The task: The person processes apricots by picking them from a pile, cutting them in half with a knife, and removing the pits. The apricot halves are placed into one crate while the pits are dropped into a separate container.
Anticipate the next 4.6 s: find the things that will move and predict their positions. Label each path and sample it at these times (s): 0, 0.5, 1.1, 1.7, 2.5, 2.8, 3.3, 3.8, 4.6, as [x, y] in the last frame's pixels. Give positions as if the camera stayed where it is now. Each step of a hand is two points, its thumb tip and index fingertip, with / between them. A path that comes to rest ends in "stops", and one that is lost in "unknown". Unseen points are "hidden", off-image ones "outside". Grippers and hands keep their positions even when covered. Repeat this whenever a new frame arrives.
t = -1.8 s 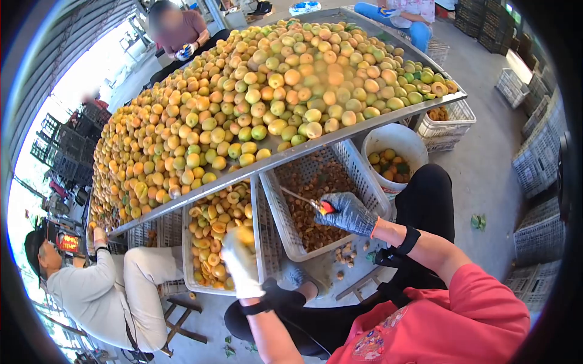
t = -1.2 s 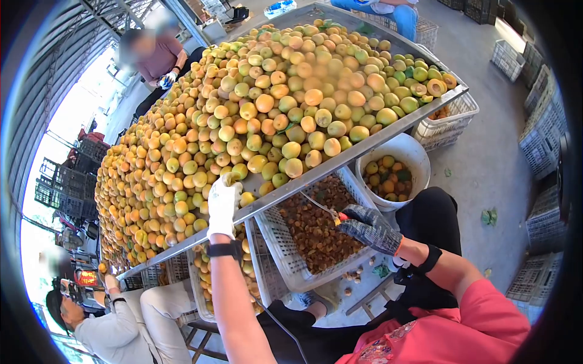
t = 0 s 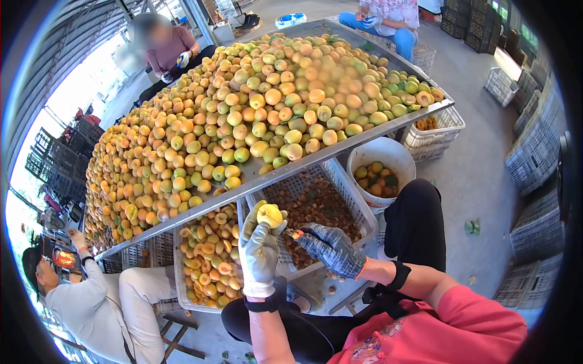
curved knife with red handle: [291, 232] [282, 231] [289, 233] [283, 227] [284, 208] [269, 217] [276, 219] [246, 231] [288, 183]
yellow apricot: [270, 216] [267, 221] [269, 221] [266, 216] [279, 230] [272, 235] [282, 240] [223, 262] [272, 239]
left hand: [263, 224]/[262, 204] [261, 225]/[266, 212] [255, 222]/[277, 215] [265, 224]/[261, 205] [274, 229]/[276, 224] [265, 231]/[277, 226] [269, 231]/[283, 236] [207, 259]/[224, 252] [248, 233]/[269, 227]
right hand: [301, 239]/[299, 234] [289, 238]/[291, 235] [292, 238]/[294, 234] [289, 233]/[294, 234] [278, 218]/[284, 219] [269, 226]/[280, 223] [277, 228]/[279, 221] [243, 237]/[246, 235] [269, 185]/[266, 193]

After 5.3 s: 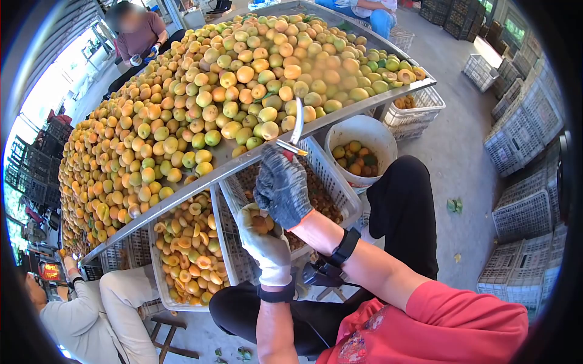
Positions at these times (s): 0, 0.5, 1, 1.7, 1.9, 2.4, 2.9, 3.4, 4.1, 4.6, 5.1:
curved knife with red handle: [291, 148] [299, 149] [293, 156] [258, 168] [275, 177] [267, 220] [289, 215] [299, 216] [298, 222] [296, 223] [299, 219]
yellow apricot: [261, 222] [266, 218] [264, 216] [253, 204] [250, 201] [261, 222] hidden hidden hidden hidden hidden
left hand: [268, 218]/[261, 210] [272, 214]/[268, 206] [257, 205]/[264, 203] [265, 198]/[257, 189] [230, 192]/[250, 183] [253, 219]/[268, 214] [177, 262]/[177, 268] [189, 257]/[182, 256] [164, 219]/[161, 210] [168, 234]/[163, 231] [167, 219]/[164, 211]
right hand: [269, 150]/[265, 161] [279, 148]/[280, 162] [277, 149]/[282, 167] [246, 182]/[242, 181] [263, 194]/[259, 180] [271, 227]/[271, 219] [285, 232]/[285, 223] [295, 232]/[296, 226] [291, 235]/[295, 234] [289, 237]/[293, 236] [291, 233]/[294, 231]

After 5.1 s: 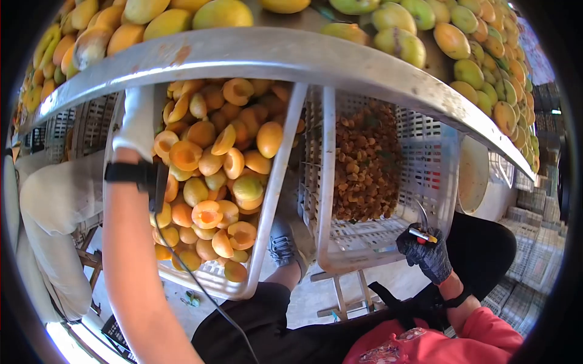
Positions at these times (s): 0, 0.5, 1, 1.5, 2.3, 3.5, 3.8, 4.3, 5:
curved knife with red handle: [424, 235] [428, 247] [430, 242] [442, 250] [450, 239] [509, 286] [521, 280] [500, 322] [491, 279]
yellow-orange apricot: hidden hidden hidden hidden hidden [545, 276] [542, 280] hidden [520, 258]
left hand: [165, 86]/[166, 67] [251, 197]/[253, 184] [280, 124]/[259, 86] [436, 40]/[407, 45] unknown
right hand: [401, 245]/[401, 240] [408, 257]/[405, 253] [412, 256]/[411, 250] [437, 271]/[433, 252] [445, 265]/[441, 249] [504, 303]/[504, 281] [515, 299]/[519, 269] [491, 338]/[501, 307] [493, 297]/[481, 270]

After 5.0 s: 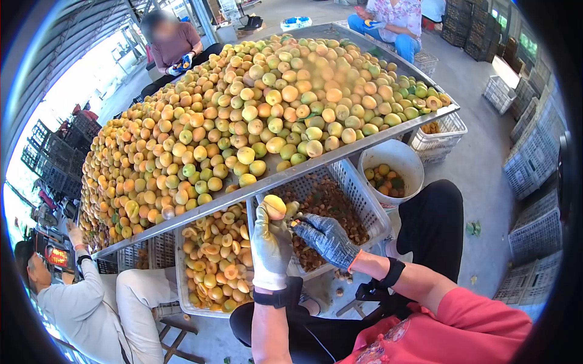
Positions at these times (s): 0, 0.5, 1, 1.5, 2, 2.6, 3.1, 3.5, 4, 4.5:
curved knife with red handle: [293, 222] [299, 219] [301, 218] [328, 224] [303, 211] [312, 222] [308, 224] [307, 192] [331, 179] [318, 183]
yellow-orange apricot: [274, 207] [284, 207] [281, 204] [281, 210] [292, 225] [313, 247] [310, 248] [279, 238] [301, 241] [300, 243]
left hand: [256, 209]/[274, 201] [269, 208]/[274, 194] [274, 206]/[281, 194] [267, 211]/[279, 204] [288, 224]/[295, 222] [258, 243]/[279, 243] [275, 238]/[277, 227] [276, 236]/[285, 227] [282, 228]/[299, 221] [286, 225]/[298, 227]
right hand: [296, 227]/[295, 223] [303, 225]/[302, 225] [303, 223]/[300, 227] [328, 235]/[324, 227] [294, 217]/[301, 215] [311, 227]/[311, 238] [305, 229]/[301, 230] [298, 201]/[295, 201] [305, 189]/[301, 190] [299, 191]/[290, 193]

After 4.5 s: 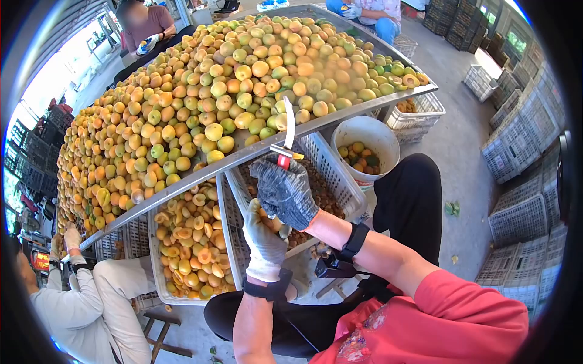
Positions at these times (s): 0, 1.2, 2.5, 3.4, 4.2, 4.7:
curved knife with red handle: [286, 152] [293, 150] [327, 141] [300, 143] [253, 166] [255, 208]
yellow-orange apricot: [270, 219] [275, 193] hidden hidden hidden hidden
orange apricot: hidden hidden [230, 96] [244, 139] [234, 176] [218, 187]
left hand: [254, 200]/[266, 202] [264, 187]/[273, 181] [228, 100]/[224, 88] [226, 139]/[236, 131] [232, 184]/[223, 165] [210, 192]/[214, 176]
right hand: [265, 161]/[255, 164] [277, 159]/[278, 156] [335, 143]/[326, 149] [307, 147]/[299, 145] [260, 179]/[260, 161] [265, 215]/[259, 206]

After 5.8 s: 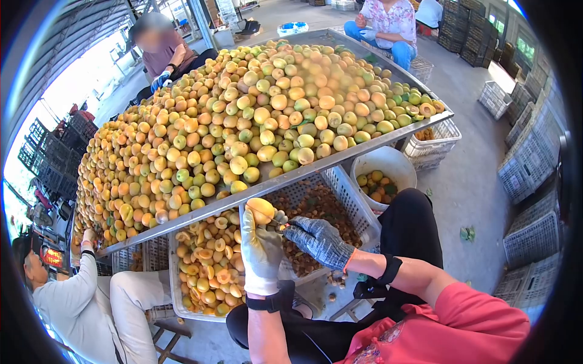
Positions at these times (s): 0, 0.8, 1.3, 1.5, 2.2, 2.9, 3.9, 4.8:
curved knife with red handle: [281, 227] [286, 220] [281, 222] [289, 233] [292, 212] [296, 221] [309, 176] [315, 186]
orange apricot: [260, 211] [269, 211] [268, 210] [260, 215] [283, 232] [302, 248] [276, 244] [283, 242]
left hand: [247, 215]/[260, 205] [255, 213]/[270, 204] [254, 212]/[264, 201] [241, 215]/[268, 209] [273, 233]/[282, 232] [224, 250]/[242, 244] [268, 234]/[279, 229] [262, 231]/[280, 234]
right hand: [287, 232]/[288, 228] [288, 227]/[285, 228] [287, 225]/[285, 229] [293, 242]/[297, 233] [283, 222]/[288, 220] [298, 229]/[293, 232] [295, 187]/[297, 194] [296, 188]/[301, 204]

